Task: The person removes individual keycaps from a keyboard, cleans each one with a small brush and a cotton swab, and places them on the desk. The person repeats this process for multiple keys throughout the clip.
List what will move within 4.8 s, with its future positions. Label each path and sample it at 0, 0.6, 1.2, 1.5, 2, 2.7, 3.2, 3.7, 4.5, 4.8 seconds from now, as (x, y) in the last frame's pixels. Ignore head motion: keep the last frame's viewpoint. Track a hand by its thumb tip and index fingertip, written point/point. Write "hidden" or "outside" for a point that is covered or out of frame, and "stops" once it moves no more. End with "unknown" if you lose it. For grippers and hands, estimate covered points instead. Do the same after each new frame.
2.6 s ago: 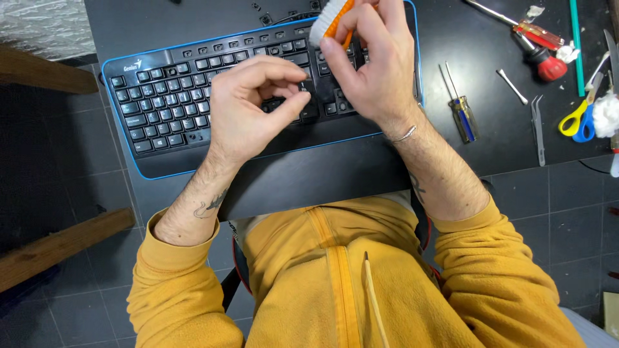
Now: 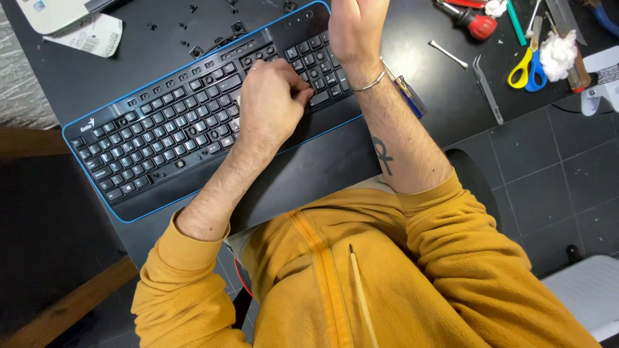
orange brush with white bristles: hidden outside outside outside outside (260, 24) (229, 97) (225, 97) (225, 108) (235, 122)
small black keycap: hidden hidden hidden hidden hidden (199, 41) (220, 99) (219, 106) (219, 109) (202, 95)
left hand: (311, 91)/(306, 92) (226, 48)/(222, 33) outside outside outside (198, 48)/(187, 19) (220, 104)/(207, 86) (223, 107)/(215, 97) (225, 112)/(211, 93) (206, 103)/(199, 96)
right hand: outside/(362, 8) outside outside outside outside (276, 35)/(285, 40) (234, 129)/(251, 110) (234, 135)/(253, 115) (234, 134)/(248, 118) (245, 138)/(251, 126)

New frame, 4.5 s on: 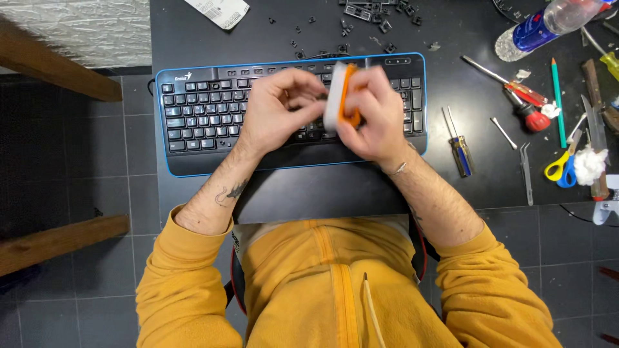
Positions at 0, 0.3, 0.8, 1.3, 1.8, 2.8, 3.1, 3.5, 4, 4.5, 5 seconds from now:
orange brush with white bristles: (340, 97) (347, 110) (331, 100) (344, 84) (345, 83) (334, 114) (342, 91) (336, 108) (345, 87) (354, 75) (344, 107)
small black keycap: (324, 98) (318, 81) (319, 92) (325, 100) (325, 98) (319, 93) (323, 97) (314, 88) (325, 100) (329, 99) (327, 93)
left hand: (327, 102)/(325, 82) (317, 89)/(316, 80) (321, 95)/(321, 87) (327, 101)/(328, 90) (323, 99)/(328, 91) (320, 98)/(317, 86) (322, 99)/(328, 91) (316, 93)/(317, 87) (331, 107)/(325, 92) (328, 103)/(335, 88) (322, 92)/(328, 85)
right hand: (342, 120)/(351, 113) (354, 125)/(354, 120) (338, 110)/(348, 112) (344, 111)/(355, 106) (339, 109)/(355, 106) (335, 119)/(348, 119) (337, 115)/(351, 111) (345, 126)/(348, 120) (342, 104)/(352, 106) (342, 94)/(360, 97) (347, 124)/(358, 120)

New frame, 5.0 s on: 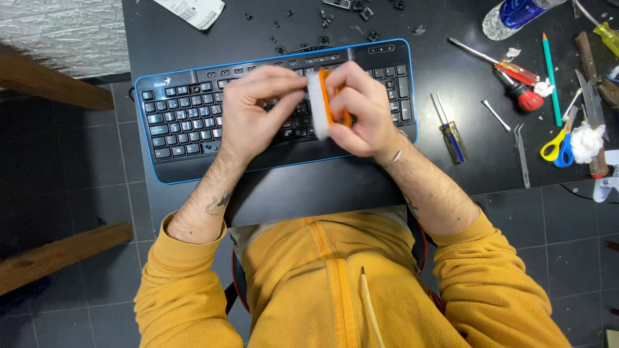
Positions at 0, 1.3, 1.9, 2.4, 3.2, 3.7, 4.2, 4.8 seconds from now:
orange brush with white bristles: (322, 102) (427, 162) stops
small black keycap: (305, 89) (391, 86) (396, 83) (392, 81) hidden hidden hidden hidden
left hand: (301, 89)/(305, 81) (391, 92)/(400, 78) (399, 90)/(403, 76) (395, 89)/(399, 76) (393, 84)/(394, 81) (393, 82)/(385, 90) (354, 83)/(353, 54) (278, 41)/(284, 37)
right hand: (326, 121)/(339, 115) (409, 181)/(419, 172) stops

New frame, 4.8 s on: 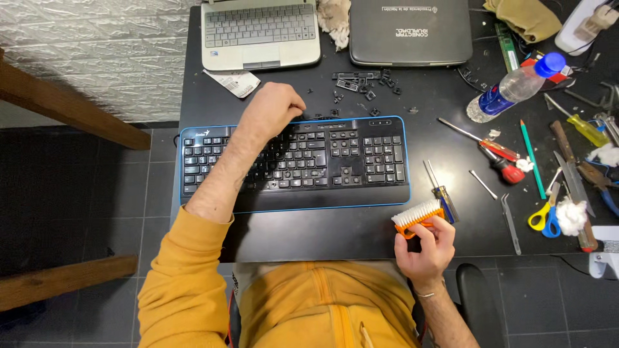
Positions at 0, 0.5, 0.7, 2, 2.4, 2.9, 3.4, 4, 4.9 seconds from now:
orange brush with white bristles: (419, 218) (420, 218) (407, 204) (335, 141) (323, 163) (350, 123) (334, 152) (328, 165) (327, 153)
small black keycap: hidden hidden (293, 94) (320, 150) (315, 139) (319, 154) (320, 144) (314, 135) (316, 138)
left hand: (300, 109)/(305, 107) (303, 102)/(309, 102) (292, 95)/(297, 87) (322, 152)/(323, 143) (315, 141)/(315, 134) (322, 159)/(320, 149) (321, 148)/(321, 142) (314, 142)/(313, 131) (316, 144)/(313, 134)
right hand: (399, 232)/(411, 226) (406, 232)/(413, 227) (398, 222)/(405, 216) (330, 160)/(341, 156) (324, 180)/(331, 171) (349, 139)/(356, 137) (344, 168)/(346, 159) (332, 180)/(338, 173) (325, 164)/(337, 166)

